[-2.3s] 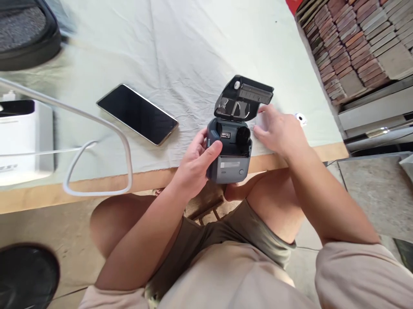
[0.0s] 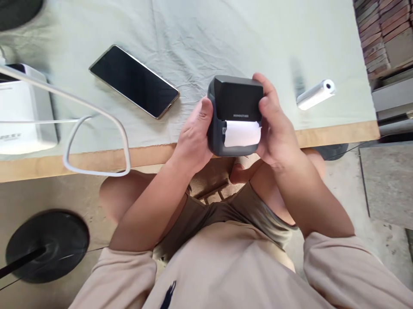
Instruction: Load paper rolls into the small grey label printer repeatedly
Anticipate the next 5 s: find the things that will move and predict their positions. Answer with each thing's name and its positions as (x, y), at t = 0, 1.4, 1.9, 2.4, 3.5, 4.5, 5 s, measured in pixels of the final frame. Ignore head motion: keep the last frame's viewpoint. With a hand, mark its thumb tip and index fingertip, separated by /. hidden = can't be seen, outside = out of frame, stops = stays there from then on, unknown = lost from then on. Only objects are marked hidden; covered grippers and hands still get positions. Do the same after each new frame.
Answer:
small grey label printer: (236, 116) (233, 118) (226, 108) (222, 98) (233, 110) (233, 111) (237, 116)
white paper roll with wide black core: (242, 133) (244, 117) (255, 102) (268, 84) stops
slim white paper roll with narrow core: (316, 94) (316, 94) (316, 94) (316, 94) (242, 101) (240, 119) (238, 140)
left hand: (224, 89)/(229, 96) (234, 105)/(225, 91) (215, 90)/(212, 92) (211, 80)/(214, 85) (229, 95)/(218, 92) (227, 92)/(221, 96) (240, 134)/(220, 97)
right hand: (253, 95)/(251, 77) (238, 115)/(237, 95) unknown

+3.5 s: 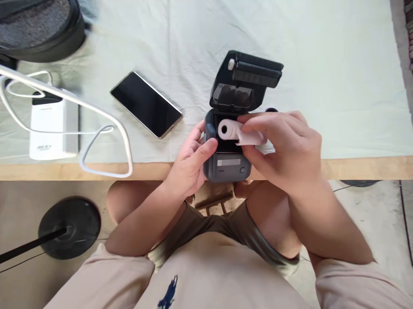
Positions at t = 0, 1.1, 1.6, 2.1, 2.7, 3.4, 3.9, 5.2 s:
small grey label printer: (228, 142) (226, 145) (231, 148) (224, 153) (228, 151) (239, 155) (229, 146) (220, 143)
slim white paper roll with narrow core: (240, 132) (232, 153) (232, 171) (219, 186) (224, 175) (241, 157) (371, 113) (324, 120)
left hand: (221, 132)/(217, 121) (217, 132)/(219, 126) (229, 172)/(219, 125) unknown
right hand: (247, 139)/(236, 138) (227, 160)/(230, 160) (261, 142)/(266, 138) (218, 165)/(226, 116) (229, 167)/(232, 119) (246, 152)/(233, 132) (387, 103)/(352, 87) (259, 118)/(285, 81)

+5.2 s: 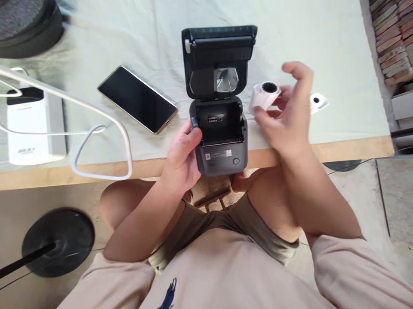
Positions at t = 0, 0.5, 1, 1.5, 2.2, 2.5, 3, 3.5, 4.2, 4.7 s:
small grey label printer: (219, 131) (224, 136) (226, 135) (231, 140) (250, 136) (255, 129) (250, 131) (252, 131) (253, 133) (255, 134)
white paper roll with wide black core: (263, 98) (235, 129) (230, 140) (235, 163) (255, 163) (252, 153) (245, 154) (248, 156) (249, 158) (250, 160)
black smartphone: (137, 100) (137, 100) (137, 100) (137, 100) (137, 100) (138, 95) (166, 101) (158, 115) stops
left hand: (204, 119)/(209, 120) (221, 131)/(219, 119) (231, 147)/(218, 121) (230, 158)/(209, 107) (205, 122)/(209, 123) (188, 111)/(173, 105) (178, 120)/(157, 105) (161, 114)/(134, 96) (130, 101)/(141, 104) (127, 101)/(144, 106)
right hand: (253, 108)/(275, 71) (245, 131)/(225, 123) (235, 169)/(238, 153) (259, 126)/(252, 97) (254, 139)/(252, 94) (251, 134)/(265, 95) (242, 147)/(255, 96) (244, 151)/(260, 101) (248, 156)/(265, 104) (252, 148)/(265, 105)

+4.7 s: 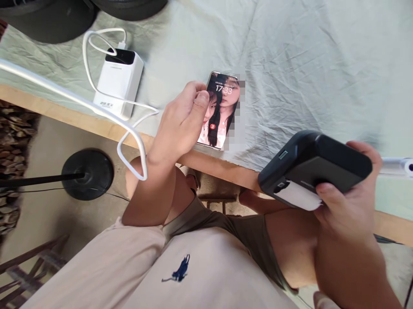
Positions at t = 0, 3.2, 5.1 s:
black smartphone: (218, 111) (218, 109) (221, 98)

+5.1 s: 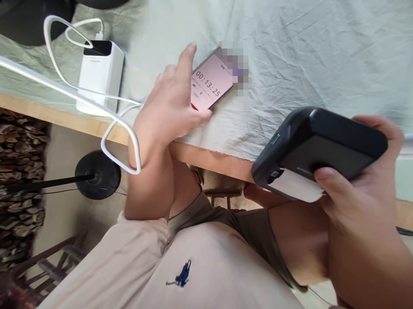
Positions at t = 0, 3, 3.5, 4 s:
small grey label printer: (316, 154) hidden hidden (292, 139)
white paper roll with wide black core: (297, 185) hidden hidden (300, 142)
black smartphone: (210, 84) (192, 74) stops

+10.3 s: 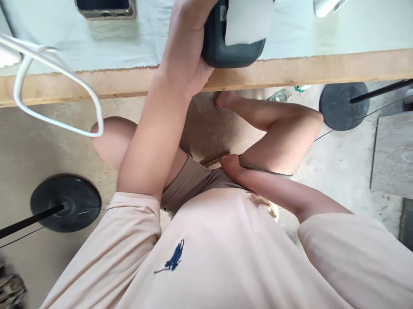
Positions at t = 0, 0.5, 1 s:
small grey label printer: (237, 26) outside outside
white paper roll with wide black core: (248, 21) (244, 27) (227, 28)

